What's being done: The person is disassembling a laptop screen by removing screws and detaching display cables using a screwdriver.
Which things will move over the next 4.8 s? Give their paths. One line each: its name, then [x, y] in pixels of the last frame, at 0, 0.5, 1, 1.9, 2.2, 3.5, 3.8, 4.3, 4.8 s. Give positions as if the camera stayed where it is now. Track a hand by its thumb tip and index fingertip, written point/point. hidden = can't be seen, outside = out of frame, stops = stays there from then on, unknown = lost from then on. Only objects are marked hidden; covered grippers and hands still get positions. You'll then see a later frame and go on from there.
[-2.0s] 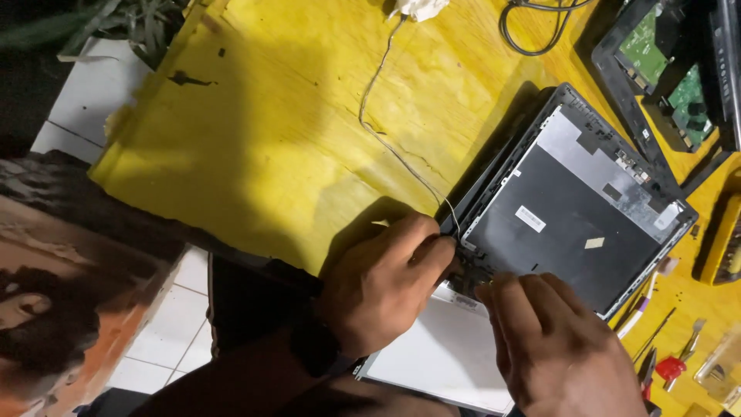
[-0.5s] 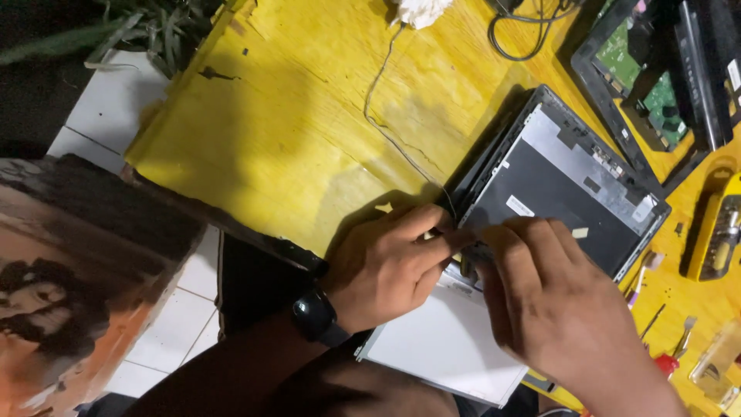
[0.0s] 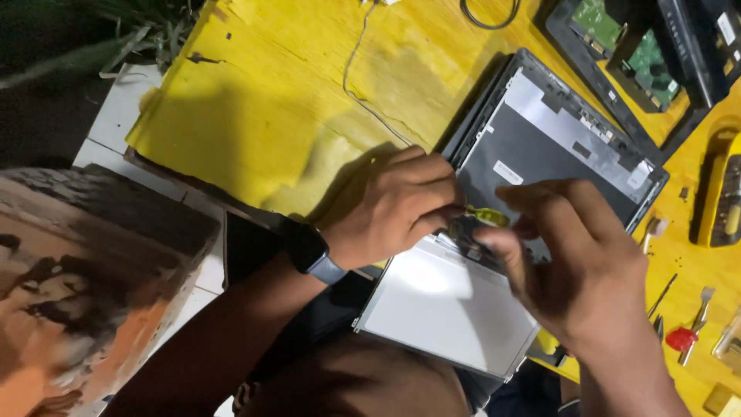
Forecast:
small yellow-handled screwdriver: [480, 215] [492, 206] [481, 213] [508, 212] [515, 224] [532, 226] [536, 237] [541, 241] [552, 241]
black laptop lid with silver foil strip: [556, 160] [563, 162] [568, 164] [566, 168] [567, 174] [577, 172] stops
left hand: [457, 208]/[450, 203] [452, 199]/[452, 202] [469, 210]/[450, 201] [443, 181]/[455, 177] [456, 215]/[448, 211] [436, 202]/[436, 214] [415, 201]/[431, 217] [403, 101]/[405, 113] [394, 146]/[410, 141]
right hand: [482, 236]/[502, 197] [480, 240]/[502, 197] [487, 216]/[487, 204] [516, 215]/[516, 203] [529, 227]/[527, 217] [566, 234]/[565, 227] [569, 250]/[568, 237] [576, 252]/[576, 246] [574, 257]/[585, 244]

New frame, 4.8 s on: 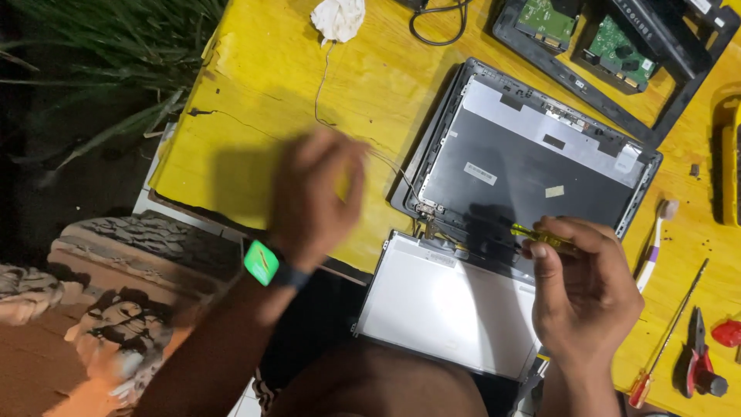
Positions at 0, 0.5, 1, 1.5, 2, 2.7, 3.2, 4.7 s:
small yellow-handled screwdriver: [518, 231] [466, 216] [454, 216] [452, 216] [444, 213] hidden hidden hidden
black laptop lid with silver foil strip: [534, 163] [522, 154] [518, 152] [520, 153] [535, 162] [540, 168] [541, 171] [536, 159]
left hand: [356, 160]/[369, 154] [415, 205]/[418, 188] [411, 202]/[416, 187] [410, 201]/[418, 186] [409, 206]/[417, 193] [406, 217]/[415, 195] [410, 216]/[417, 199] [417, 208]/[417, 208]
right hand: [539, 244]/[549, 231] [478, 231]/[487, 223] [465, 231]/[472, 219] [454, 232]/[471, 225] [426, 226]/[464, 233] [442, 220]/[457, 225] [444, 225]/[446, 226] [464, 230]/[463, 214]

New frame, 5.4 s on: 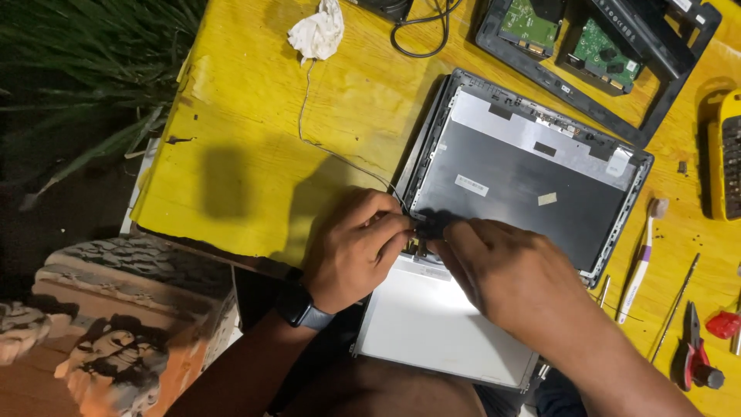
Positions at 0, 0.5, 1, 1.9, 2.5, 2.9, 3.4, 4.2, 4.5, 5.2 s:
small yellow-handled screwdriver: hidden hidden hidden hidden [653, 316] [655, 335] [669, 324] [654, 321] stops
long screwdriver with translucent red handle: [670, 319] [670, 319] [670, 319] [670, 319] [670, 319] [670, 319] [670, 319] outside [604, 363] [574, 268]
black laptop lid with silver foil strip: [528, 175] [526, 178] [523, 178] [524, 177] [534, 185] [529, 187] [523, 186] [535, 192] [543, 189] [552, 191]
left hand: [405, 223]/[405, 229] [407, 228]/[404, 225] [404, 231]/[406, 225] [403, 228]/[401, 226] [411, 232]/[409, 227] [404, 235]/[411, 226] [398, 234]/[408, 228] [394, 233]/[409, 220] [396, 229]/[412, 215] [430, 237]/[448, 227]
right hand: [436, 252]/[462, 251] [456, 260]/[437, 263] [456, 255]/[443, 251] [462, 261]/[441, 255] [642, 323]/[660, 335] [636, 330]/[647, 342] [642, 328]/[654, 333] [720, 365]/outside [604, 381]/[614, 375] [537, 268]/[503, 258]

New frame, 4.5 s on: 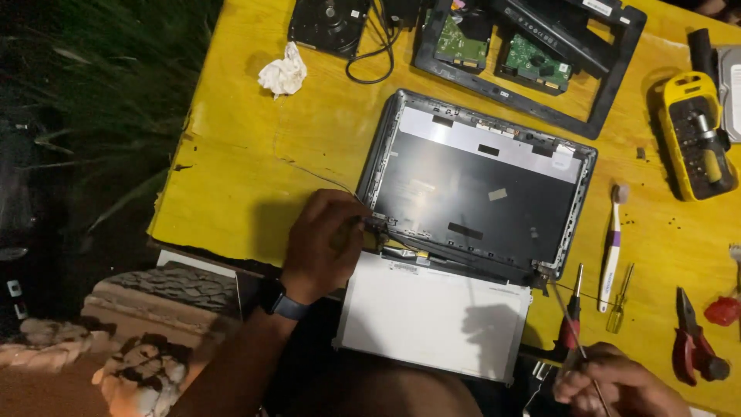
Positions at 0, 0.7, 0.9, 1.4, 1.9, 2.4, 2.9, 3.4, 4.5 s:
long screwdriver with translucent red handle: [585, 353] [471, 234] [431, 218] [400, 217] [405, 211] [408, 210] [400, 222] [404, 248] [385, 221]
left hand: [356, 228]/[368, 214] [376, 229]/[390, 218] [371, 220]/[384, 215] [370, 218]/[377, 212] [373, 219]/[379, 220] [376, 221]/[380, 222] [376, 217]/[378, 223] [369, 222]/[377, 225] [367, 219]/[371, 225]
right hand: [586, 371]/[595, 365] [431, 233]/[416, 232] [404, 226]/[400, 225] [382, 229]/[383, 221] [381, 228]/[379, 222] [401, 220]/[382, 224] [390, 227]/[373, 226] [400, 228]/[382, 242] [369, 251]/[387, 237]

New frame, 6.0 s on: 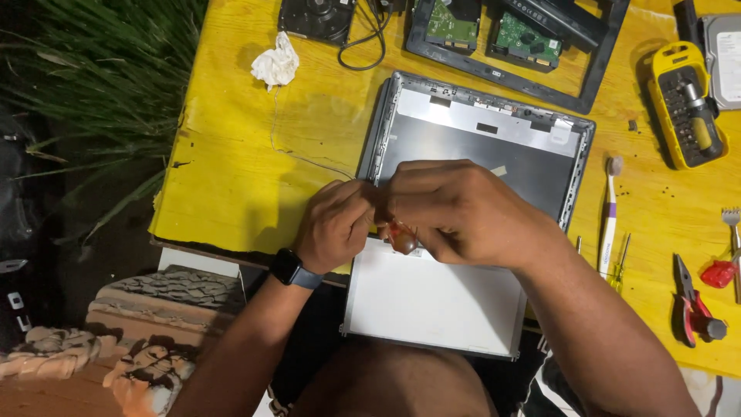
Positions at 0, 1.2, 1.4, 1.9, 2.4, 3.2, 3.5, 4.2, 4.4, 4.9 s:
long screwdriver with translucent red handle: [394, 231] [707, 290] [707, 302] [712, 307] [719, 309] [695, 282] [683, 284] [676, 280] [670, 276] outside
black laptop lid with silver foil strip: [480, 159] [480, 159] [481, 158] [496, 154] [484, 156] [481, 157] [480, 158] [478, 160] [476, 161] [469, 165]
left hand: [367, 203]/[367, 215] [394, 235]/[391, 218] [400, 238]/[394, 214] [489, 236]/[494, 224] [532, 237]/[522, 244] [588, 247]/[598, 252] [570, 237]/[602, 251] [554, 231]/[571, 248] [550, 238]/[568, 249] [584, 249]/[594, 242]
right hand: [396, 207]/[405, 238] [695, 279]/[671, 282] [686, 288]/[681, 306] [688, 289]/[684, 303] [684, 287]/[688, 301] [623, 254]/[643, 255] [636, 259]/[651, 268] [648, 267]/[634, 273] [637, 262]/[629, 271] outside

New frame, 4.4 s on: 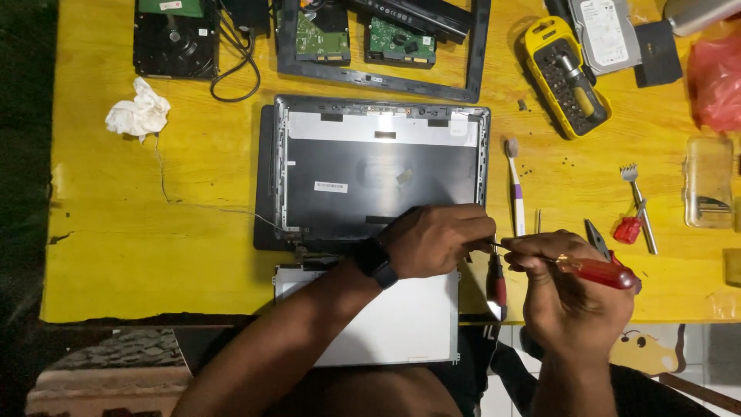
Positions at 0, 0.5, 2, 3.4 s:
long screwdriver with translucent red handle: [556, 261] [686, 232] [576, 233] [576, 233]
black laptop lid with silver foil strip: [381, 169] [373, 175] [361, 181] [361, 181]
left hand: [459, 234]/[474, 244] [488, 242]/[497, 232] [248, 285]/[246, 274] [204, 278]/[210, 282]
right hand: [523, 252]/[520, 262] [662, 248]/[663, 242] [665, 233]/[670, 221] [619, 151]/[614, 143]

